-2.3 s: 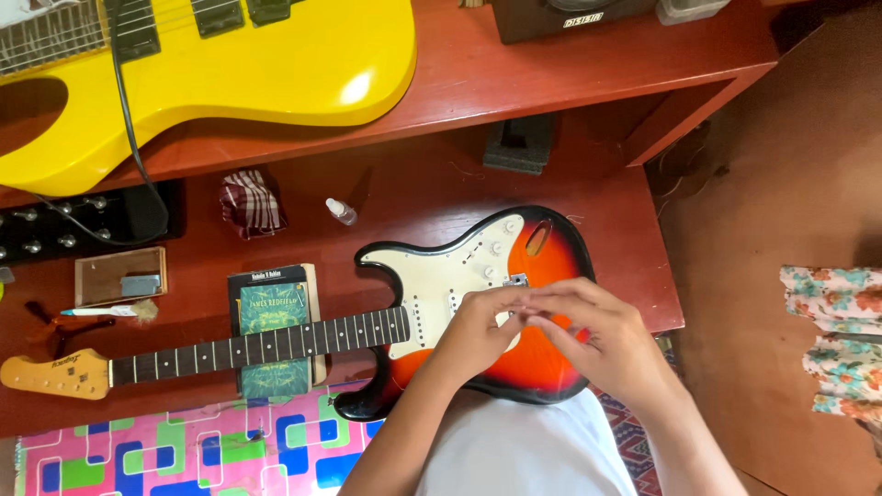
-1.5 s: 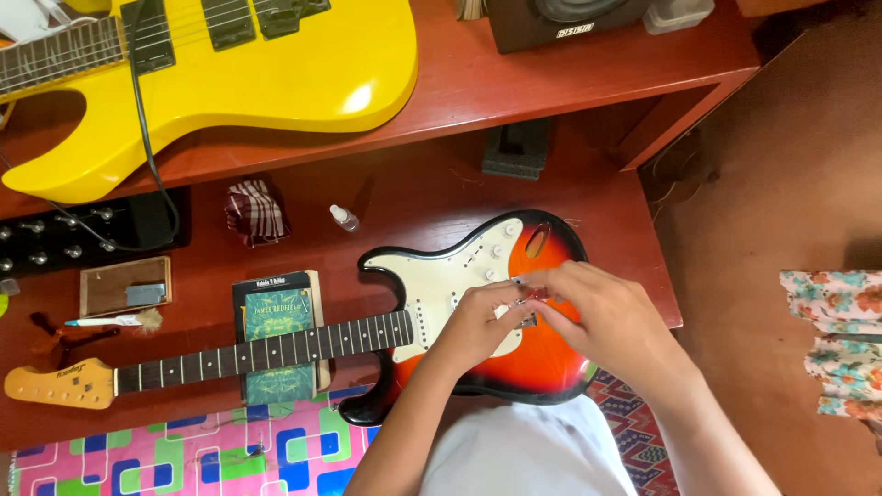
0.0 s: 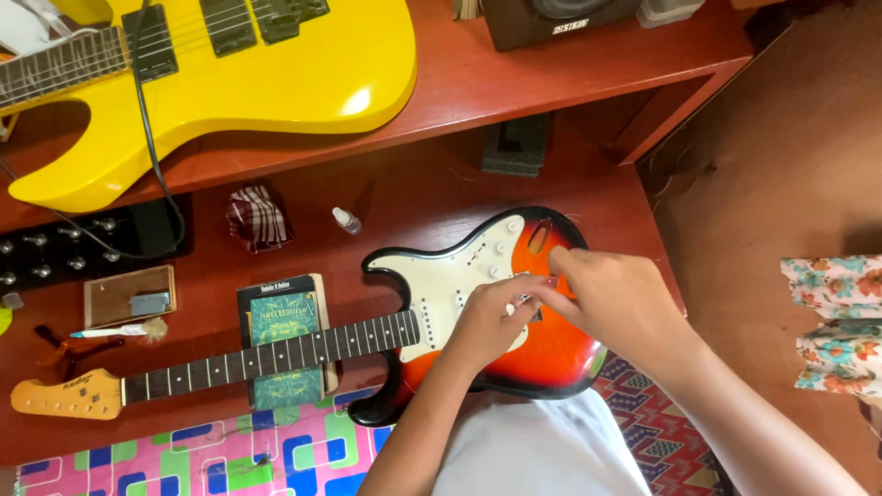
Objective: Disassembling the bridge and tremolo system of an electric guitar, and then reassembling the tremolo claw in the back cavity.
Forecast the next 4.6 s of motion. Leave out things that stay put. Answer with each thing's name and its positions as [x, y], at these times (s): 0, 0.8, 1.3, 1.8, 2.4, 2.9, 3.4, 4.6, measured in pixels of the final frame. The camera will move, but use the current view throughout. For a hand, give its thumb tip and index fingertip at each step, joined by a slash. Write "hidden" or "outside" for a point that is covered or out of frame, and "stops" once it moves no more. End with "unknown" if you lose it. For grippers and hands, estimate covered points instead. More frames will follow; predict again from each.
left hand: [534, 302]/[550, 300] [533, 301]/[548, 293] [537, 300]/[541, 293] [541, 304]/[556, 290] [542, 309]/[554, 300] [538, 304]/[554, 289] [538, 305]/[554, 291] [288, 326]/[307, 314]
right hand: [538, 290]/[565, 283] [537, 288]/[556, 285] [536, 299]/[553, 286] [554, 302]/[559, 304] [537, 291]/[558, 291] [554, 293]/[564, 285] [566, 303]/[565, 301] [547, 310]/[547, 303]

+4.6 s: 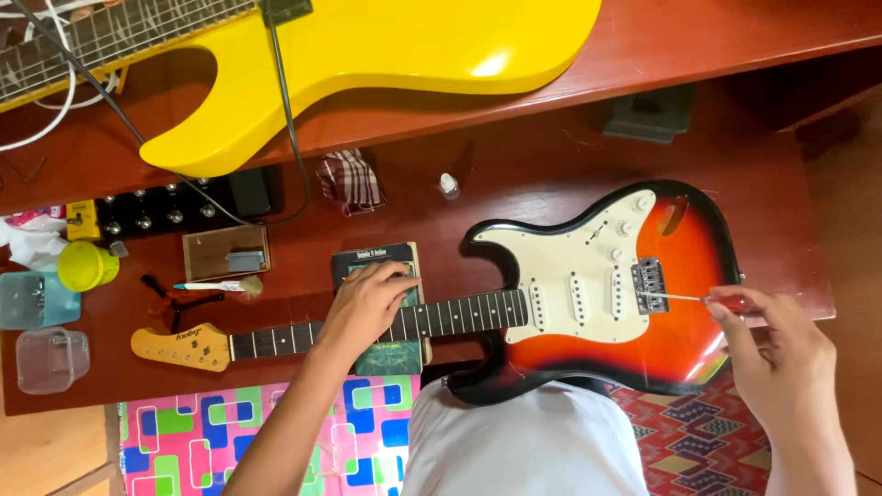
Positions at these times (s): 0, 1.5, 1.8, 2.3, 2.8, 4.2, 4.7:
red-handled screwdriver: [700, 299] [820, 297] [808, 290] [801, 287] [751, 281] [717, 286] [710, 288]
left hand: [398, 295]/[417, 283] [645, 296]/[657, 288] [651, 292]/[655, 285] stops
right hand: [719, 308]/[715, 299] [859, 291]/[848, 286] [841, 279]/[830, 272] [834, 278]/[825, 272] [762, 279]/[763, 271] [735, 285]/[742, 278] [709, 283]/[731, 286]

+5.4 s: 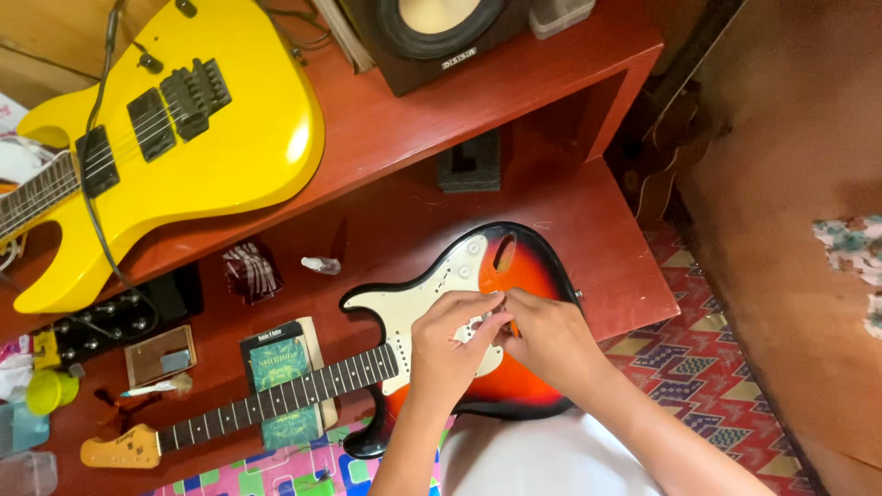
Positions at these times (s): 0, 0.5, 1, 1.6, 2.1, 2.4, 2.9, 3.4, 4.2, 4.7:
red-handled screwdriver: [493, 311] [471, 307] [484, 305] [480, 314] [495, 301] [476, 323] [485, 306] [478, 302] [485, 310] [482, 321]
left hand: [506, 317]/[502, 298] [478, 313]/[456, 290] [483, 328]/[498, 303] [492, 327]/[503, 296] [501, 328]/[495, 290] [481, 331]/[491, 309] [490, 322]/[503, 310] [490, 321]/[490, 299] [496, 321]/[510, 308] [503, 323]/[512, 323]
right hand: [508, 330]/[514, 321] [491, 321]/[472, 280] [472, 318]/[479, 291] [490, 320]/[485, 319] [486, 313]/[496, 301] [483, 331]/[467, 318] [482, 322]/[492, 312] [470, 313]/[491, 305] [495, 327]/[492, 314] [498, 321]/[498, 316]

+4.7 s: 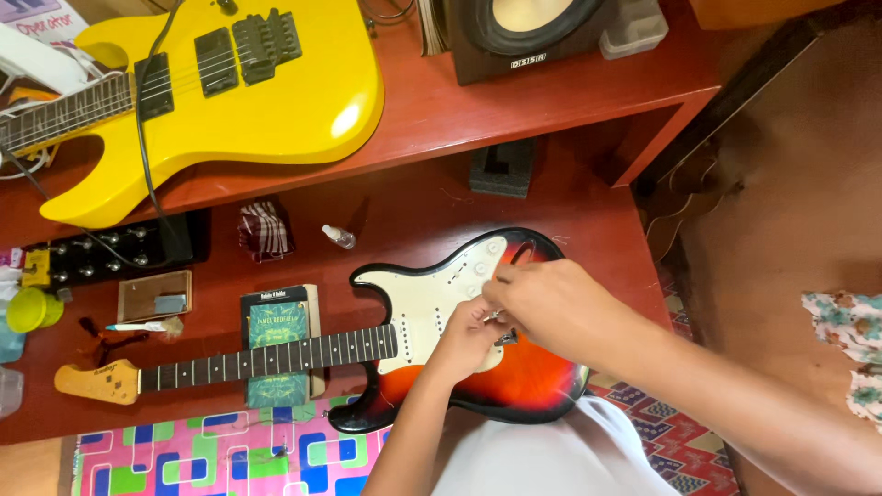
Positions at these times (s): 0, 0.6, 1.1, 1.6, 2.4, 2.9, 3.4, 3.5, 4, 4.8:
red-handled screwdriver: [493, 314] [500, 288] [507, 284] [514, 291] hidden hidden hidden hidden [504, 304] [511, 294]
left hand: [510, 321]/[520, 322] [502, 307]/[503, 292] [509, 312]/[502, 281] [504, 307]/[512, 294] [498, 306]/[501, 305] [488, 317]/[491, 307] [501, 321]/[505, 298] [499, 322]/[509, 325] [513, 326]/[513, 302] [508, 308]/[508, 293]
right hand: [512, 315]/[513, 310] [484, 291]/[512, 287] [505, 294]/[503, 285] [520, 302]/[517, 288] [492, 292]/[510, 292] [499, 308]/[498, 307] [502, 317]/[508, 312] [501, 313]/[513, 313] [504, 315]/[511, 305] [498, 300]/[524, 293]

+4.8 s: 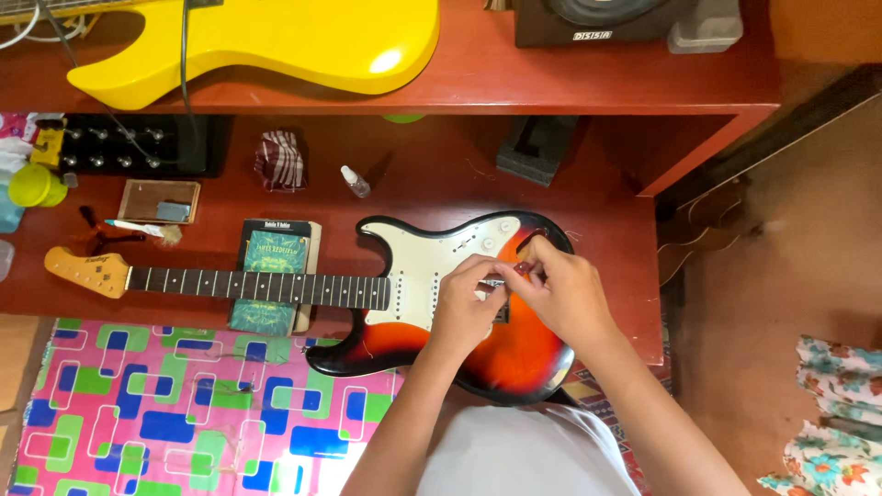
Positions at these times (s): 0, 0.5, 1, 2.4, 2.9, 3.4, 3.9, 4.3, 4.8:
red-handled screwdriver: [518, 271] [518, 274] [518, 272] [505, 286] [363, 269] [275, 196] [230, 225] [241, 222] [222, 222]
left hand: [513, 284]/[516, 270] [513, 290]/[521, 273] [512, 293]/[517, 272] [493, 293]/[507, 294] [358, 283]/[374, 284] [275, 206]/[289, 186] [224, 234]/[233, 221] [240, 231]/[239, 225] [233, 216]/[237, 211]
right hand: [504, 274]/[532, 273] [509, 288]/[529, 274] [514, 286]/[518, 272] [497, 290]/[508, 275] [352, 277]/[359, 259] [314, 301]/[322, 276] [339, 313]/[342, 273] stops

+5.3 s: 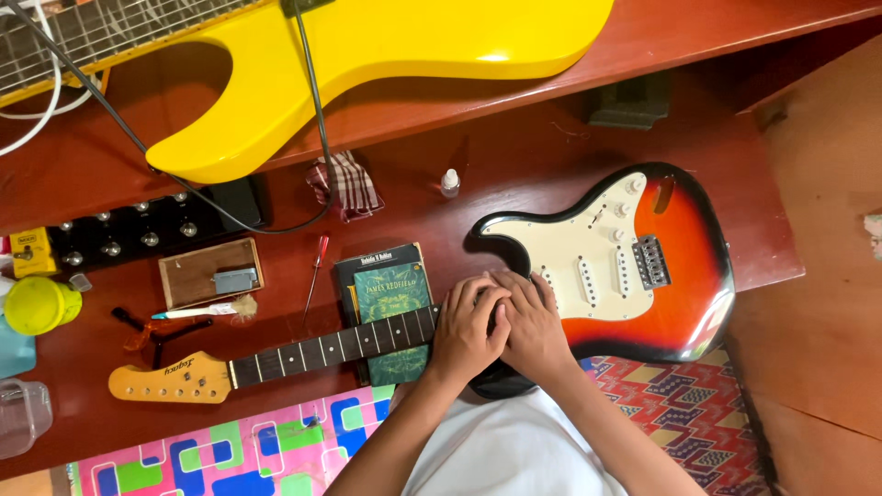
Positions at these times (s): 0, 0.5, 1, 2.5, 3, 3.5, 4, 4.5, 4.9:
sunburst electric guitar: [564, 291] [564, 291] [563, 289] [565, 292] [581, 288] [601, 280] [656, 288] [643, 293] [651, 304]
left hand: [501, 307]/[508, 295] [504, 291]/[501, 285] [500, 314]/[493, 275] [447, 337]/[442, 296] [466, 343]/[446, 307] [479, 333]/[442, 312] [472, 355]/[451, 342] [473, 349]/[454, 325] [475, 359]/[466, 328]
right hand: [495, 313]/[487, 289] [612, 313]/[606, 295] [684, 287]/[696, 251] [495, 380]/[475, 366] [517, 408]/[496, 389] [522, 393]/[518, 363] [521, 342]/[513, 326] [557, 386]/[527, 359] [583, 414]/[567, 396]

